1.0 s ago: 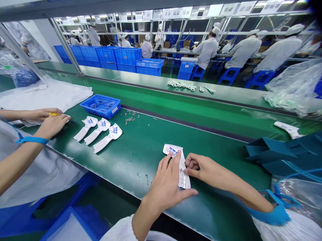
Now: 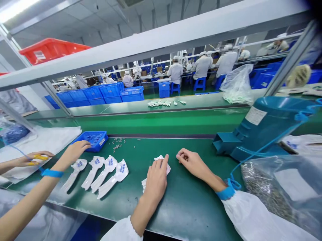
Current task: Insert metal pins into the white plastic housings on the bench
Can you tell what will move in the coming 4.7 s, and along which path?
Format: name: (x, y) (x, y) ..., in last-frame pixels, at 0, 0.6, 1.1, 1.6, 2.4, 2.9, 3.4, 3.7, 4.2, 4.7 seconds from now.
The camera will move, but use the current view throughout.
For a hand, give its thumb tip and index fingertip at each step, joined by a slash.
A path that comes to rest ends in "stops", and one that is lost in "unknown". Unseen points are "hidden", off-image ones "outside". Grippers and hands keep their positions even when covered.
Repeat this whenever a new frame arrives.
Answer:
white plastic housing with blue buttons: (157, 172) (177, 142) (174, 115) (197, 134) stops
white plastic housing with blue buttons: (116, 177) (116, 177) (116, 177) (122, 174) (146, 181) (162, 181) (167, 178) (172, 179) stops
white plastic housing with blue buttons: (106, 171) (106, 171) (106, 171) (109, 169) (122, 182) (122, 179) stops
left hand: (165, 168)/(168, 155) (177, 153)/(176, 141) (177, 119)/(174, 115) (120, 176)/(117, 167) (153, 205)/(147, 192) (172, 207)/(168, 186) (184, 196)/(166, 168) (193, 210)/(171, 170) stops
right hand: (177, 155)/(178, 158) (187, 146)/(186, 150) (183, 151)/(183, 155) (174, 159)/(171, 157) (147, 146)/(146, 147) (174, 162)/(174, 164) (175, 167)/(177, 169) (170, 181)/(175, 183) (171, 185)/(177, 187) (171, 184)/(176, 181)

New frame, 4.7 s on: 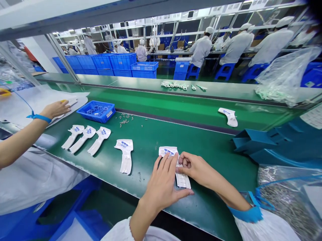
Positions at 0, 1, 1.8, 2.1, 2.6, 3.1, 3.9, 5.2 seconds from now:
white plastic housing with blue buttons: (178, 164) (173, 167) (172, 166) (173, 165) (175, 165) (175, 163) (183, 142) (200, 110)
left hand: (196, 197)/(181, 156) (194, 199)/(176, 155) (192, 196)/(177, 155) (191, 196)/(176, 154) (192, 196)/(176, 154) (191, 194)/(177, 153) (180, 157)/(177, 127) (116, 147)/(115, 152)
right hand: (175, 168)/(181, 167) (150, 130)/(145, 128) (179, 158)/(175, 153) (179, 165)/(176, 158) (181, 166)/(177, 158) (182, 166)/(181, 155) (198, 138)/(194, 135) (175, 137)/(172, 132)

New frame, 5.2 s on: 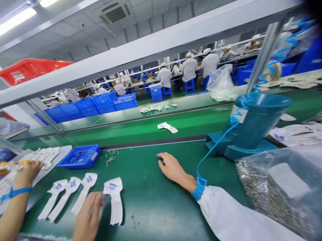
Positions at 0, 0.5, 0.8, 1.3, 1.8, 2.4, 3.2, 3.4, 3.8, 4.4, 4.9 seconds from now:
white plastic housing with blue buttons: (115, 197) (115, 201) (128, 197) (150, 193) (148, 192) (151, 192) (146, 193) (145, 194) (147, 192) (148, 193) (151, 192)
left hand: (102, 195)/(104, 202) (109, 202)/(109, 194) (132, 204)/(127, 187) (169, 220)/(147, 181) (178, 222)/(143, 178) (178, 221)/(142, 178) (163, 208)/(137, 181) (150, 201)/(138, 183) (148, 199)/(141, 184) (178, 224)/(139, 179) (179, 223)/(143, 179)
right hand: (161, 161)/(158, 156) (134, 154)/(132, 153) (138, 156)/(137, 158) (154, 191)/(154, 193) (153, 196)/(149, 191) (152, 195)/(151, 195) (150, 196)/(149, 188) (149, 193)/(151, 184) (145, 192)/(148, 183) (153, 194)/(149, 185) (154, 196)/(151, 188)

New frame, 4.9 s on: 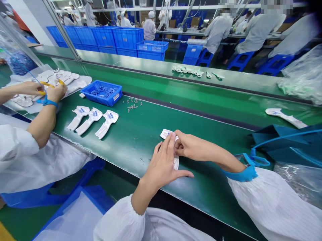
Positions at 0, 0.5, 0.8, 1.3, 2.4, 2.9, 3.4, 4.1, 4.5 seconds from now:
left hand: (195, 179)/(176, 134) (195, 179)/(173, 133) (193, 170)/(174, 134) (185, 163)/(172, 138) (187, 165)/(174, 135) (178, 158)/(174, 134) (176, 152)/(172, 132) (181, 161)/(170, 135) (182, 158)/(171, 136)
right hand: (175, 151)/(175, 144) (175, 151)/(173, 144) (157, 117)/(153, 116) (128, 117)/(128, 113) (140, 113)/(141, 115) (211, 69)/(210, 67) outside (142, 106)/(139, 105) (149, 106)/(147, 107)

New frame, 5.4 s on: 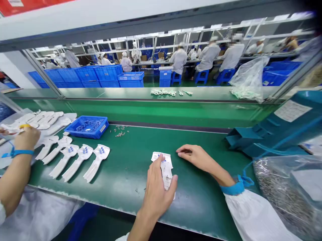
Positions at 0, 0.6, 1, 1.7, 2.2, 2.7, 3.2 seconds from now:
white plastic housing with blue buttons: (166, 170) (169, 170) (168, 168) (168, 168) (168, 167) (160, 161) (167, 149)
left hand: (171, 174)/(163, 155) (181, 184)/(166, 156) (195, 202)/(168, 157) (193, 199)/(168, 157) (190, 196)/(169, 155) (180, 162)/(165, 146) (171, 149)/(169, 136)
right hand: (179, 153)/(177, 153) (175, 169)/(173, 170) (173, 180)/(172, 184) (173, 174)/(168, 172) (173, 178)/(170, 168) (188, 144)/(187, 146) (196, 141)/(192, 142)

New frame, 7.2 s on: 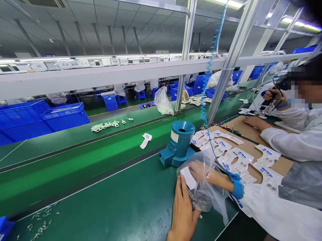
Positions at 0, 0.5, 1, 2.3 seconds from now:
clear plastic bag of metal pins: (200, 184) (203, 180) (206, 182) (207, 182)
left hand: (194, 213)/(183, 178) (198, 207)/(183, 176) (198, 207)/(184, 177) (199, 212)/(185, 177)

